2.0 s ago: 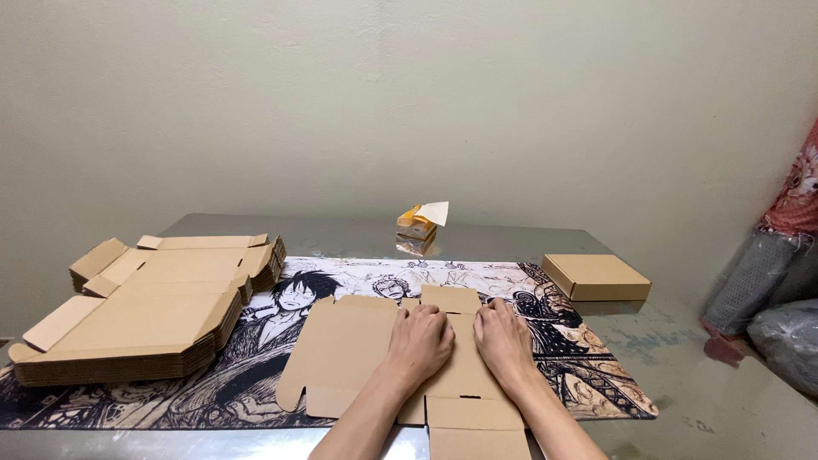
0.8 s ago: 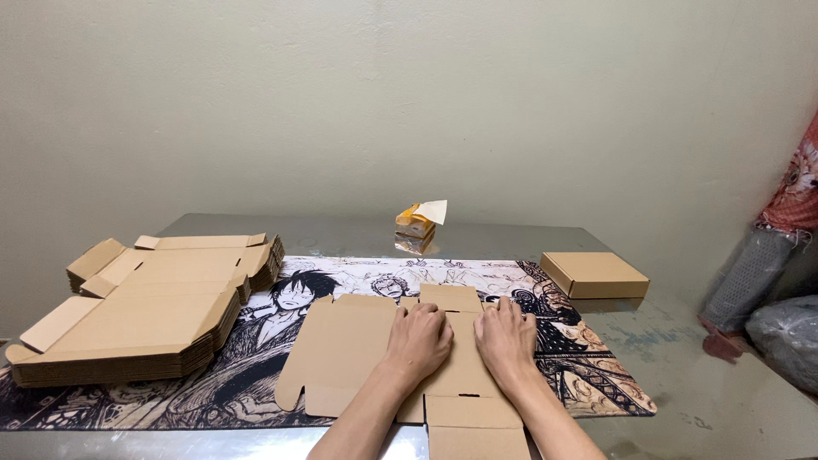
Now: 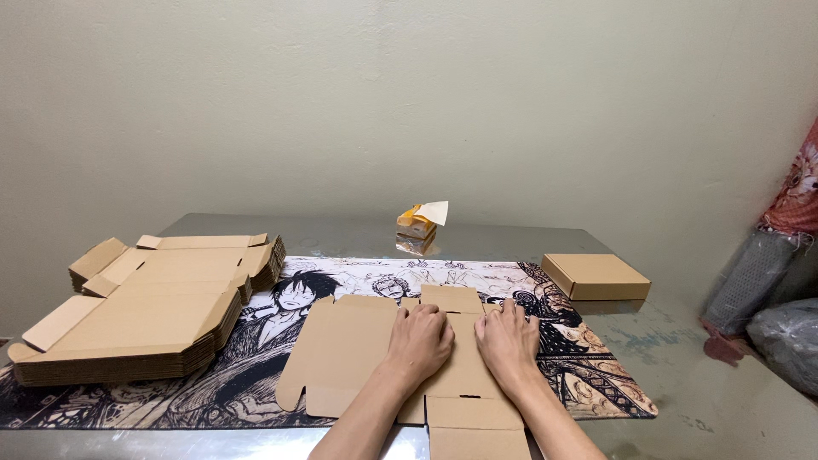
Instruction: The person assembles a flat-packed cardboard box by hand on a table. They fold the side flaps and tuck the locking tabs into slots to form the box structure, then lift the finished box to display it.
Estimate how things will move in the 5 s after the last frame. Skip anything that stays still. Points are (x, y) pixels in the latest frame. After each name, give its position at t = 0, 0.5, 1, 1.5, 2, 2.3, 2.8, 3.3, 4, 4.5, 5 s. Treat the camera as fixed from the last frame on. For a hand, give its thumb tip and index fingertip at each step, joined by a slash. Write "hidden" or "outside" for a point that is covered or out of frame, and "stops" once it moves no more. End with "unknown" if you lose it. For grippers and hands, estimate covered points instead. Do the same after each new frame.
right hand: (483, 323)/(493, 330) (485, 323)/(493, 329) (484, 326)/(490, 337) (482, 323)/(486, 334) (481, 322)/(485, 336) (480, 321)/(484, 330) (481, 322)/(486, 335) (481, 322)/(485, 330) (480, 324)/(485, 329) (481, 326)/(485, 330) (479, 324)/(475, 321)

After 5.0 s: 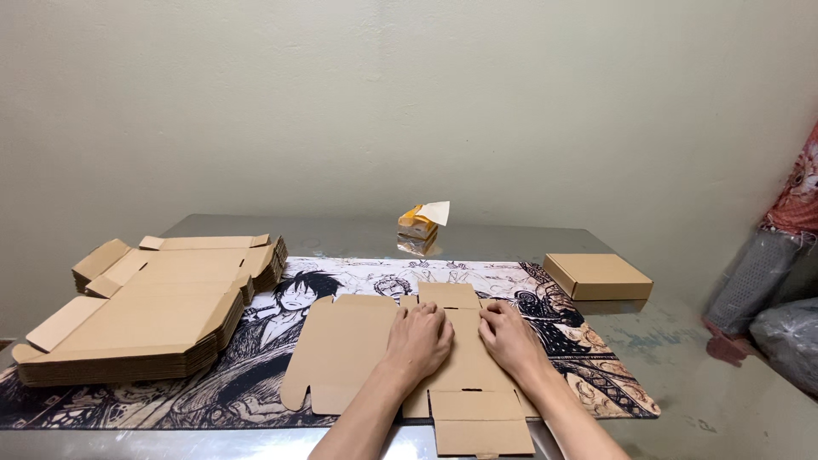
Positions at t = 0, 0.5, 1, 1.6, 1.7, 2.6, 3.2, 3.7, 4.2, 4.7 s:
left hand: (451, 325)/(444, 334) (447, 323)/(440, 331) (446, 323)/(439, 329) (445, 325)/(439, 331) (445, 325)/(438, 331) (440, 323)/(433, 330) (444, 324)/(434, 329) (449, 329)/(439, 321) (439, 328)/(436, 312) (435, 331)/(428, 311)
right hand: (480, 324)/(476, 321) (480, 323)/(476, 327) (476, 328)/(474, 329) (483, 327)/(474, 319) (482, 328)/(472, 318) (504, 381)/(498, 348) (503, 384)/(495, 361) (463, 329)/(479, 308) (447, 323)/(459, 309) (454, 320)/(468, 302)

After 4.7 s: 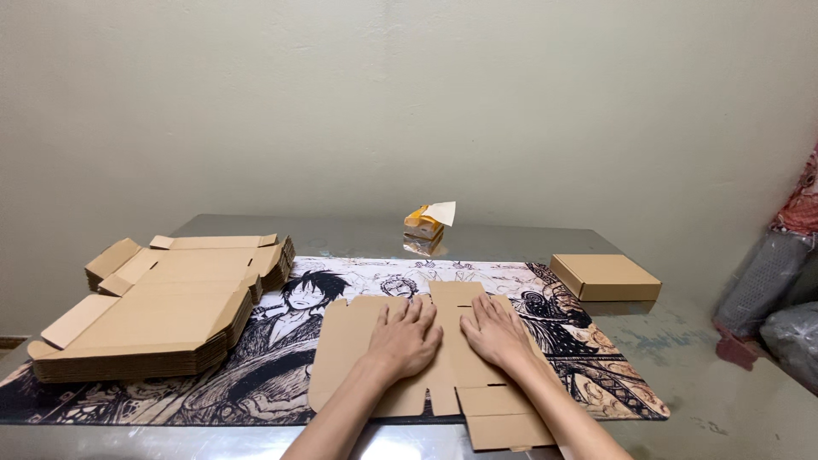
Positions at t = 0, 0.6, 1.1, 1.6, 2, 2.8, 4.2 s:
left hand: (442, 332)/(436, 312) (442, 330)/(439, 311) (442, 330)/(436, 307) (439, 332)/(438, 306) (441, 331)/(437, 310) (492, 395)/(473, 345) (447, 409)/(445, 381)
right hand: (462, 321)/(476, 304) (439, 313)/(448, 297) (437, 316)/(441, 300) (440, 328)/(440, 307) (455, 360)/(450, 333) (485, 365)/(482, 335) (493, 408)/(485, 365)

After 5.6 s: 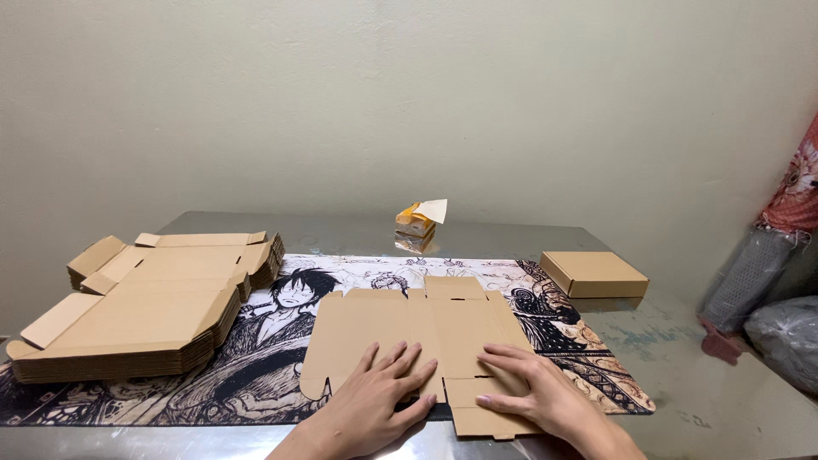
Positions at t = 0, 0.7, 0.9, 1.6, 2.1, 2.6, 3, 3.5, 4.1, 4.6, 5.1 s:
flat die-cut cardboard box blank: (426, 342) (426, 342) (426, 342) (424, 344) (425, 342) (426, 339) (428, 323) (426, 322) (421, 338) stops
left hand: (432, 406)/(437, 370) (432, 405)/(437, 370) (431, 406)/(437, 371) (379, 389)/(358, 338) (366, 382)/(340, 323) (344, 321)/(337, 298) (310, 300)/(319, 279) (306, 294)/(315, 280) (318, 311)/(326, 290) (317, 316)/(325, 293) (315, 318)/(321, 293)
right hand: (480, 408)/(478, 364) (450, 405)/(457, 363) (465, 405)/(470, 359) (520, 368)/(510, 346) (520, 368)/(518, 339) (534, 354)/(524, 332) (557, 342)/(539, 318) (547, 345)/(541, 315) (538, 354)/(532, 320) (534, 359)/(523, 333) (526, 369)/(514, 342)

